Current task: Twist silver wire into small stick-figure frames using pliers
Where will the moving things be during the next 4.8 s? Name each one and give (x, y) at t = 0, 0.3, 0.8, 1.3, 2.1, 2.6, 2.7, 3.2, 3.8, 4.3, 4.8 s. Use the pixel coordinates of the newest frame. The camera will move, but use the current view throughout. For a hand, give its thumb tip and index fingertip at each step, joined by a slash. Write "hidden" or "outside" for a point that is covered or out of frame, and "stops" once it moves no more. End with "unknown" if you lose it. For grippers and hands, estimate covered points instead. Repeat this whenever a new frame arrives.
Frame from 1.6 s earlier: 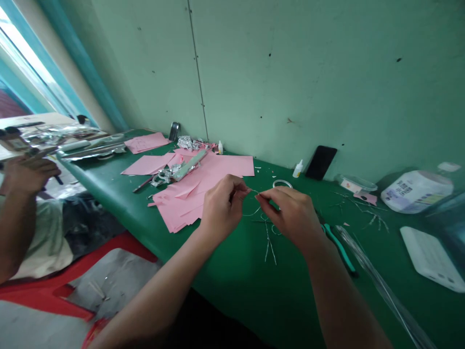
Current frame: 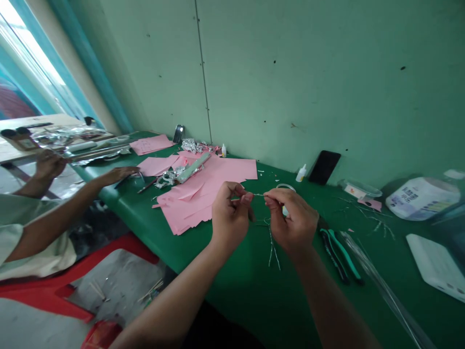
silver wire loop: (256, 197) (257, 196) (252, 205) (255, 200) (246, 199) (254, 190) (256, 189) (262, 209) (270, 214) (269, 218) (268, 221)
left hand: (250, 192)/(242, 197) (254, 196)/(258, 194) (245, 195)/(250, 193) (250, 195)/(253, 209) (248, 201)/(247, 213) (256, 195)/(256, 202) (258, 196)/(259, 201) (265, 221)/(271, 223) (268, 222)/(279, 219) (268, 222)/(278, 219) (268, 220)/(274, 222)
right hand: (269, 196)/(263, 198) (264, 194)/(262, 198) (263, 194)/(263, 198) (261, 194)/(260, 197) (257, 198)/(259, 183) (261, 197)/(257, 195) (265, 195)/(261, 193) (273, 218)/(269, 217) (275, 223)/(273, 227) stops

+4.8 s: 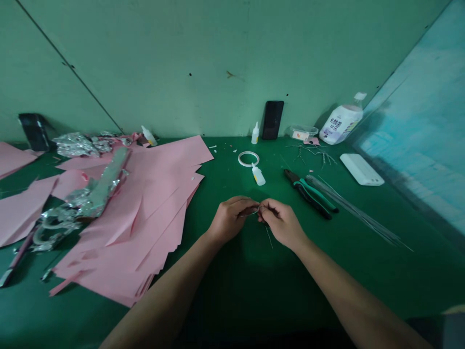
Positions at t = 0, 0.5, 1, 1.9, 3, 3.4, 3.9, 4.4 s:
left hand: (254, 207)/(261, 206) (252, 206)/(258, 205) (252, 205)/(259, 205) (260, 211)/(250, 207) (260, 215)/(255, 210) (259, 213)/(257, 210) (260, 223)/(259, 213) (252, 214)/(255, 203)
right hand: (261, 207)/(259, 216) (260, 205)/(258, 210) (260, 202)/(262, 211) (260, 203)/(258, 208) (260, 208)/(257, 210) (263, 208)/(259, 209) (258, 218)/(259, 225) (257, 213)/(254, 213)

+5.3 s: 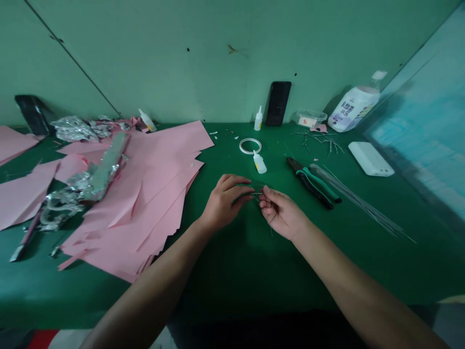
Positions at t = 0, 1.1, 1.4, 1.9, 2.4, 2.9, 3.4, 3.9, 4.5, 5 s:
silver wire loop: (252, 192) (252, 199) (254, 199) (252, 192) (242, 185) (230, 178) (218, 165) stops
green and black pliers: (312, 181) (312, 181) (312, 181) (312, 181) (312, 181) (308, 170) (258, 190) (250, 202) stops
left hand: (253, 196)/(256, 191) (253, 191)/(260, 193) (251, 192)/(258, 194) (251, 192)/(256, 194) (240, 179)/(239, 198) (221, 172)/(227, 182) (220, 173)/(226, 173) (225, 177)/(231, 165) (223, 177)/(231, 167) (226, 177)/(233, 169)
right hand: (262, 187)/(262, 192) (258, 195)/(255, 203) (259, 192)/(258, 197) (259, 191)/(256, 194) (282, 179)/(297, 172) (306, 175)/(308, 188) (271, 218)/(254, 206) (260, 227)/(247, 212) (257, 222)/(250, 211) (257, 221)/(251, 217)

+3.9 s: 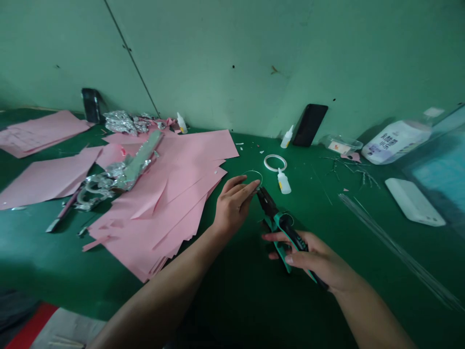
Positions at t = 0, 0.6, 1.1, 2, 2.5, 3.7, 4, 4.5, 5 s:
left hand: (253, 192)/(263, 181) (250, 191)/(261, 183) (253, 192)/(262, 185) (254, 190)/(262, 188) (249, 186)/(257, 182) (248, 192)/(263, 190) stops
right hand: (285, 254)/(269, 232) (282, 247)/(272, 232) (281, 245)/(273, 239) (282, 240)/(268, 231) (288, 255)/(272, 229) (288, 256)/(273, 231) (288, 254)/(273, 231) (286, 251)/(271, 230) (281, 253)/(268, 230)

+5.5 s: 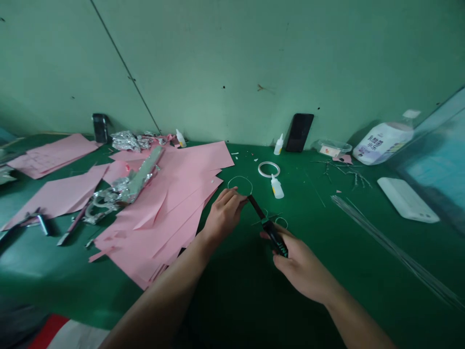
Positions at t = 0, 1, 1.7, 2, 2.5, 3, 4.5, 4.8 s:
silver wire loop: (240, 186) (241, 188) (251, 185) (248, 187) (239, 187) (238, 198) (267, 219) (276, 212)
green and black pliers: (267, 226) (269, 220) (274, 219) (271, 221) (270, 222) (272, 221) (291, 212) (298, 221)
left hand: (246, 200)/(250, 200) (243, 202)/(253, 201) (244, 201)/(249, 199) (247, 198)/(248, 199) (243, 194)/(243, 206) (244, 195)/(247, 201) (273, 220)/(265, 220) (282, 229)/(275, 225)
right hand: (274, 252)/(260, 228) (273, 246)/(262, 221) (270, 235)/(264, 223) (268, 237)/(262, 226) (270, 239)/(265, 221) (284, 241)/(269, 211) (274, 229)/(276, 233) (285, 218)/(282, 220)

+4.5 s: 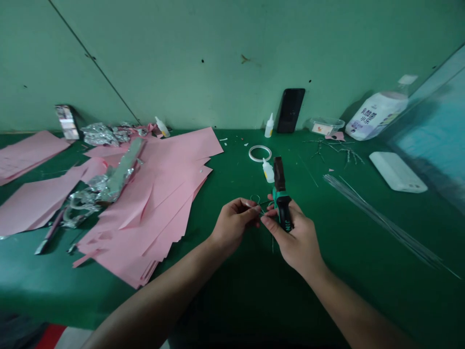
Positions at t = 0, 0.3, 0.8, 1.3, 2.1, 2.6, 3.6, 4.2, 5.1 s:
silver wire loop: (257, 206) (266, 198) (261, 194) (226, 173) (228, 174) (231, 174) (234, 188) (238, 190) (238, 198)
green and black pliers: (281, 196) (289, 205) (288, 203) (275, 199) (266, 206) (265, 207) (261, 217) stops
left hand: (264, 206)/(255, 207) (272, 214)/(266, 211) (265, 209)/(258, 205) (233, 186)/(225, 188) (234, 188)/(226, 186) (232, 187)/(228, 182) (234, 200)/(235, 195) (236, 196)/(236, 193) (236, 199)/(239, 199)
right hand: (264, 216)/(267, 219) (275, 203)/(273, 205) (276, 200)/(273, 202) (276, 223)/(262, 209) (273, 226)/(259, 204) (272, 227)/(258, 205) (273, 229)/(258, 218) (280, 231)/(257, 216) (279, 225)/(259, 218)

